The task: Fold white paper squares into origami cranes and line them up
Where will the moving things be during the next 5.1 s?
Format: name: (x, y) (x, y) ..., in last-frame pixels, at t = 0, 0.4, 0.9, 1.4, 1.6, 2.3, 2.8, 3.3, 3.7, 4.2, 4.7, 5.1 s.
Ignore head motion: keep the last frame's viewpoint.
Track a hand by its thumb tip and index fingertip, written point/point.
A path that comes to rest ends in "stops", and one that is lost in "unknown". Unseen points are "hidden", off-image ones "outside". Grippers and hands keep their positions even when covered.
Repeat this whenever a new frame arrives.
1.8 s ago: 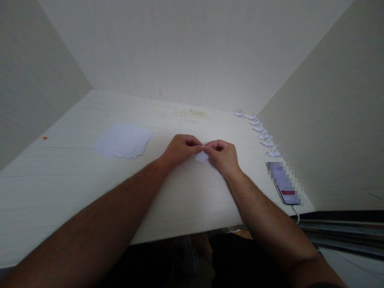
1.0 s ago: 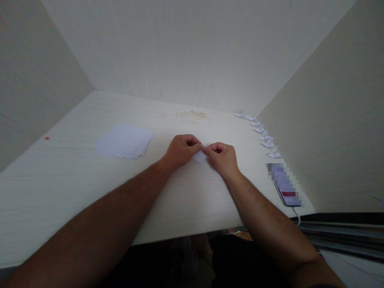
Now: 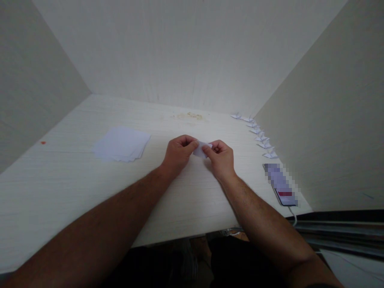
partly folded white origami paper: (201, 150) (201, 150) (201, 150) (200, 150) (199, 148) (204, 147) (201, 159) (199, 156) (197, 151) (199, 150) (188, 143) (192, 139)
left hand: (199, 142)/(196, 146) (200, 143)/(196, 147) (199, 143)/(197, 147) (196, 142)/(194, 145) (195, 141)/(194, 144) (198, 149)/(197, 148) (201, 149)/(200, 151) (201, 147)/(199, 149) (196, 140)/(195, 142) (197, 141)/(196, 142) (186, 133)/(186, 133) (191, 135)/(191, 131)
right hand: (203, 145)/(207, 149) (206, 144)/(210, 147) (207, 145)/(212, 147) (201, 149)/(205, 150) (201, 148)/(204, 152) (209, 143)/(209, 148) (203, 149)/(206, 154) (203, 150)/(209, 158) (218, 145)/(227, 138) (248, 155)/(260, 152) (183, 146)/(182, 134) (184, 147)/(186, 131)

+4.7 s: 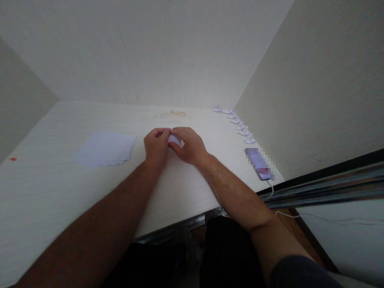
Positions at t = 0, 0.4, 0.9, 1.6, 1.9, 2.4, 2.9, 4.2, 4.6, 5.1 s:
partly folded white origami paper: (174, 140) (177, 135) (177, 136) (183, 144) (182, 145) (182, 145) (178, 146) stops
left hand: (171, 131)/(170, 131) (176, 132)/(175, 128) (175, 131)/(176, 128) (176, 140)/(179, 139) (178, 140)/(178, 142) (177, 140)/(178, 142) (175, 140)/(173, 143) (181, 142)/(177, 144) stops
right hand: (169, 143)/(166, 132) (171, 144)/(171, 129) (173, 142)/(172, 130) (184, 137)/(183, 141) (183, 138)/(182, 141) (184, 137)/(183, 141) (181, 140)/(178, 139) (186, 145)/(180, 143) (181, 143)/(183, 142) (181, 143)/(183, 142)

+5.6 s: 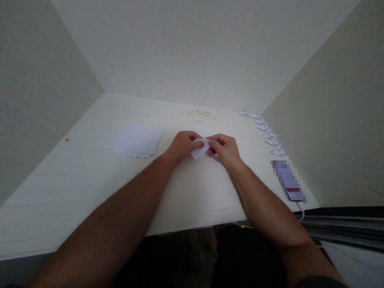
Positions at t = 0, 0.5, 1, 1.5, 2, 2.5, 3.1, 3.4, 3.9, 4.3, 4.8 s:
right hand: (207, 142)/(206, 142) (207, 142)/(205, 142) (206, 145)/(208, 147) (206, 144)/(211, 148) (207, 142)/(213, 145) (208, 143)/(209, 147) (208, 143)/(210, 146) (209, 139)/(212, 143) (212, 136)/(214, 141) (207, 143)/(210, 146) (209, 140)/(213, 144)

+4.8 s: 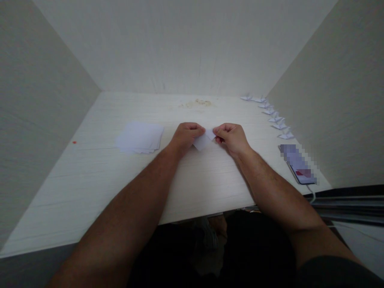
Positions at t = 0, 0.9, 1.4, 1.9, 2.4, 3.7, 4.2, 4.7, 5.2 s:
partly folded white origami paper: (204, 140) (213, 130) (214, 134) (212, 137) (208, 140) (207, 141) (208, 142) (207, 135) (208, 138)
right hand: (210, 129)/(216, 133) (222, 116)/(216, 128) (212, 132)/(215, 136) (211, 133)/(213, 137) (212, 135)/(211, 134) (209, 136)/(213, 133) (209, 135)/(213, 136) (218, 129)/(221, 131) (211, 131)/(214, 135)

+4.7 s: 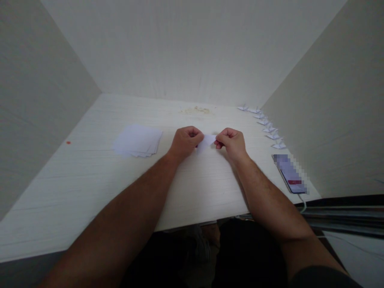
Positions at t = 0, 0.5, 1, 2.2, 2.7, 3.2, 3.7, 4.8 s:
left hand: (203, 136)/(201, 138) (210, 141)/(206, 141) (206, 137)/(205, 140) (204, 135)/(204, 138) (204, 135)/(204, 138) (203, 134)/(205, 135) (202, 135)/(201, 132) (211, 138)/(208, 132)
right hand: (216, 136)/(219, 139) (210, 139)/(212, 142) (210, 139)/(212, 144) (208, 137)/(218, 145) (207, 139)/(219, 150) (213, 131)/(218, 143) (204, 144)/(208, 137) (205, 138)/(207, 138)

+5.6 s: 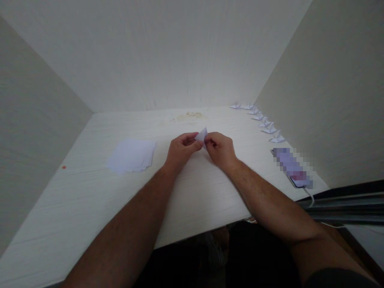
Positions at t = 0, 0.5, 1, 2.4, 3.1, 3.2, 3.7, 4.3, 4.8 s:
partly folded white origami paper: (202, 136) (203, 138) (205, 138) (201, 136) (199, 141) stops
left hand: (204, 141)/(200, 135) (197, 137)/(196, 137) (200, 138)/(197, 141) (202, 141)/(196, 136) stops
right hand: (207, 142)/(204, 143) (200, 143)/(199, 141) (199, 146)/(198, 136) (203, 139)/(204, 140) (204, 138)/(208, 137) (203, 139)/(208, 134) (203, 139)/(205, 133) (204, 138)/(206, 137) (201, 142)/(204, 144)

